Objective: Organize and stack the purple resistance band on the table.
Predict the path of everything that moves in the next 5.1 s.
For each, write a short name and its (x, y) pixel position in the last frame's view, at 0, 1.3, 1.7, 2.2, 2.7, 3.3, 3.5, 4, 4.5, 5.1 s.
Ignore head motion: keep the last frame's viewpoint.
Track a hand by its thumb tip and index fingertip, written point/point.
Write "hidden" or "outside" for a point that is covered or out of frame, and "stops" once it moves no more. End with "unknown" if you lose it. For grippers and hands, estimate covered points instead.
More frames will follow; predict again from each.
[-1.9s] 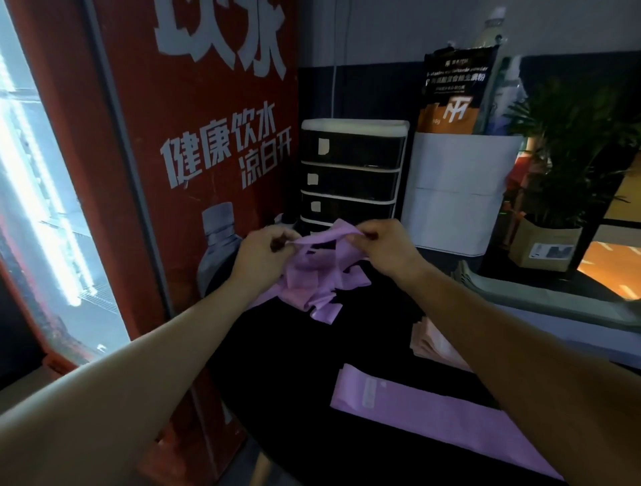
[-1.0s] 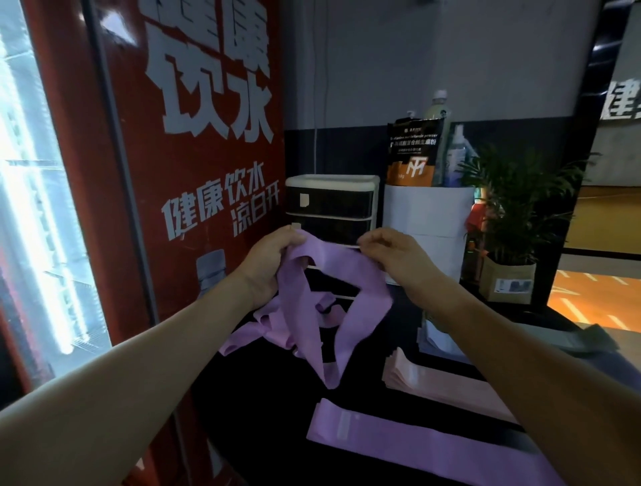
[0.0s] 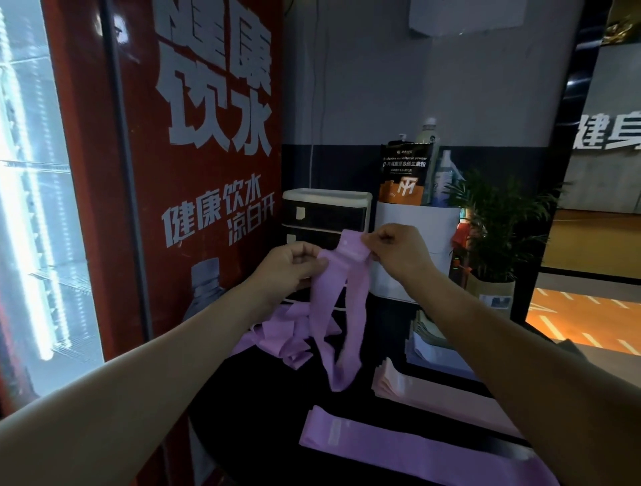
purple resistance band: (340, 301) (324, 300) (349, 295) (394, 321) (403, 387) (415, 443) (419, 447) (401, 369) (409, 302) (413, 417)
left hand: (326, 263)/(329, 261) (330, 217)/(340, 206) (372, 238)/(368, 221) (341, 369)/(333, 365) (317, 368)/(313, 361) (319, 397)/(311, 391) (332, 388)/(326, 375) (448, 324)/(432, 316) (384, 227)/(381, 211) (319, 388)/(320, 385)
right hand: (365, 233)/(365, 243) (361, 196)/(356, 194) (375, 187)/(368, 193) (494, 262)/(483, 265) (549, 402)/(546, 421) (566, 461)/(556, 453) (534, 422)/(527, 423) (452, 310)/(451, 305) (435, 360)/(444, 364) (538, 444)/(537, 455)

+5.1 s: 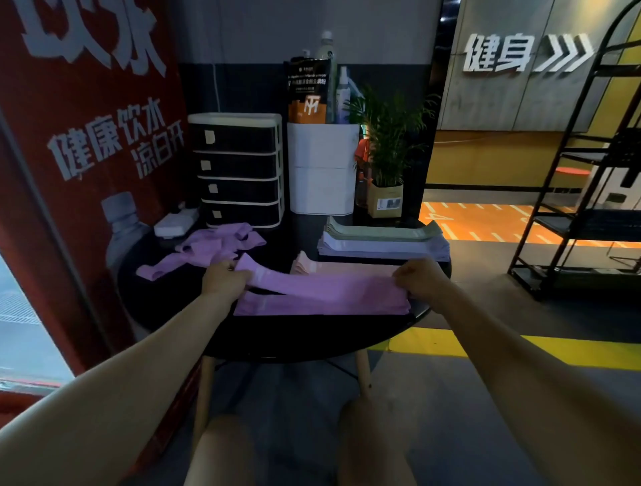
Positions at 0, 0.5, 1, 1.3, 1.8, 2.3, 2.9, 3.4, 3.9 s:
purple resistance band: (322, 287) (324, 302) (321, 302) (318, 303) (316, 305) (331, 305) (321, 313) stops
left hand: (245, 276)/(246, 275) (243, 297)/(243, 291) (254, 305)/(243, 274) (257, 318)/(254, 274) (254, 317)/(257, 280) (320, 315)/(324, 283) (290, 285)/(296, 264) (201, 264)/(204, 249) (205, 248)/(207, 235)
right hand: (398, 280)/(397, 287) (396, 288)/(398, 284) (334, 297)/(338, 280) (309, 316)/(313, 284) (312, 313)/(312, 291) (358, 313)/(359, 286) (316, 277)/(315, 259) (246, 255)/(246, 247) (239, 240)/(239, 234)

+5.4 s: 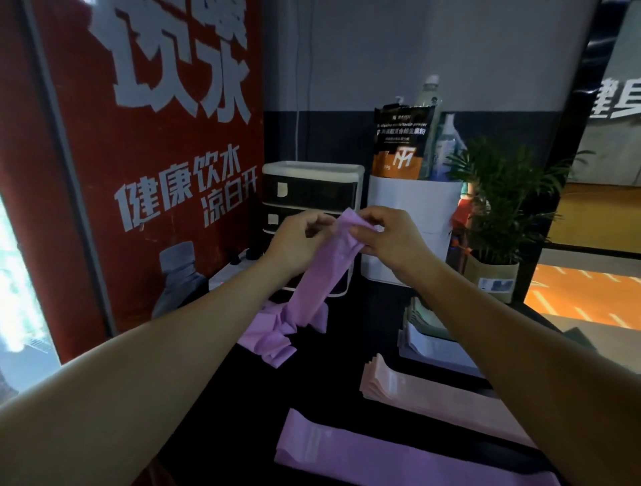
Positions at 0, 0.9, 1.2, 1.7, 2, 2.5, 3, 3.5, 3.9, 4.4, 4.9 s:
purple resistance band: (320, 276) (337, 294) (343, 278) (349, 286) (359, 284) (381, 259) (365, 288) (394, 391) (403, 452) stops
left hand: (334, 227)/(338, 221) (345, 205)/(345, 212) (370, 221)/(360, 205) (370, 210)/(370, 209) (381, 185)/(383, 186) (357, 147)/(361, 143) (285, 232)/(288, 228) (283, 352)/(288, 364) (290, 412)/(287, 406) (288, 434)/(282, 420) (289, 436)/(300, 400)
right hand: (353, 229)/(347, 223) (354, 190)/(355, 196) (366, 178)/(360, 185) (375, 175)/(371, 186) (384, 165)/(379, 173) (386, 278)/(383, 268) (451, 360)/(449, 358) (515, 429)/(528, 432) (539, 465)/(545, 453) (488, 468)/(495, 430) (391, 481)/(399, 425)

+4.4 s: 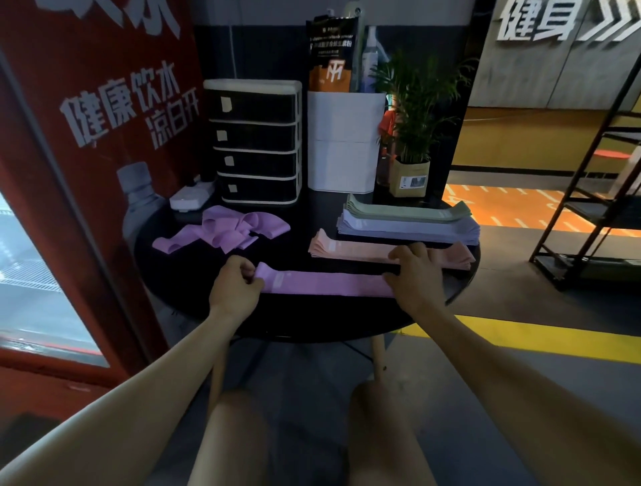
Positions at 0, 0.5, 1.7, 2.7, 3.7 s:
purple resistance band: hidden hidden (261, 222) (254, 175) (301, 163)
left hand: (258, 278)/(252, 269) (259, 278)/(264, 257) (242, 223)/(242, 212) (263, 175)/(251, 158) (256, 121)/(255, 142)
right hand: (388, 273)/(394, 254) (329, 289)/(335, 263) (281, 227)/(280, 217) (273, 141)/(266, 140) (300, 112)/(300, 119)

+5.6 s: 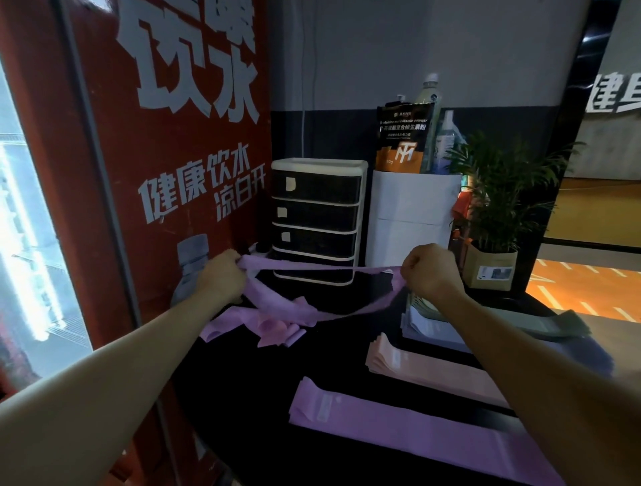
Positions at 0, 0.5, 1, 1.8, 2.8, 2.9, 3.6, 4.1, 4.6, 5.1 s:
purple resistance band: (322, 293) (318, 303) (313, 298) (303, 296) (352, 272) (362, 264) (401, 344) (409, 422) (408, 425) (407, 427)
left hand: (233, 266)/(238, 264) (250, 271)/(257, 269) (238, 277)/(243, 282) (302, 236)/(310, 236) (373, 241)/(373, 239) (374, 250)/(377, 251) (321, 355)/(302, 356) (307, 345)/(301, 358) (308, 367)/(297, 373) (295, 378)/(298, 378)
right hand: (421, 268)/(410, 274) (393, 272)/(392, 267) (396, 277)/(391, 279) (323, 223)/(323, 217) (393, 167)/(386, 172) (428, 162)/(417, 169) (546, 327)/(549, 321) (561, 430)/(575, 443) (554, 457)/(546, 470) (434, 430)/(435, 411)

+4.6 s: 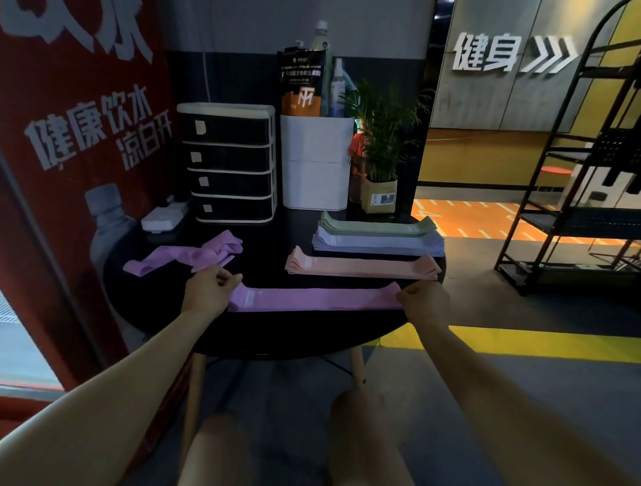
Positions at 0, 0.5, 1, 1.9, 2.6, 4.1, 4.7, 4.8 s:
left hand: (238, 273)/(229, 281) (228, 282)/(231, 284) (224, 285)/(226, 286) (284, 284)/(278, 262) (307, 306)/(301, 281) (235, 277)/(234, 257) (203, 272)/(206, 258) (202, 269)/(205, 260)
right hand: (402, 293)/(398, 302) (331, 292)/(332, 282) (307, 301)/(307, 288) (391, 285)/(394, 292) (395, 282)/(393, 293) (254, 274)/(253, 257) (223, 266)/(226, 269) (226, 269)/(229, 271)

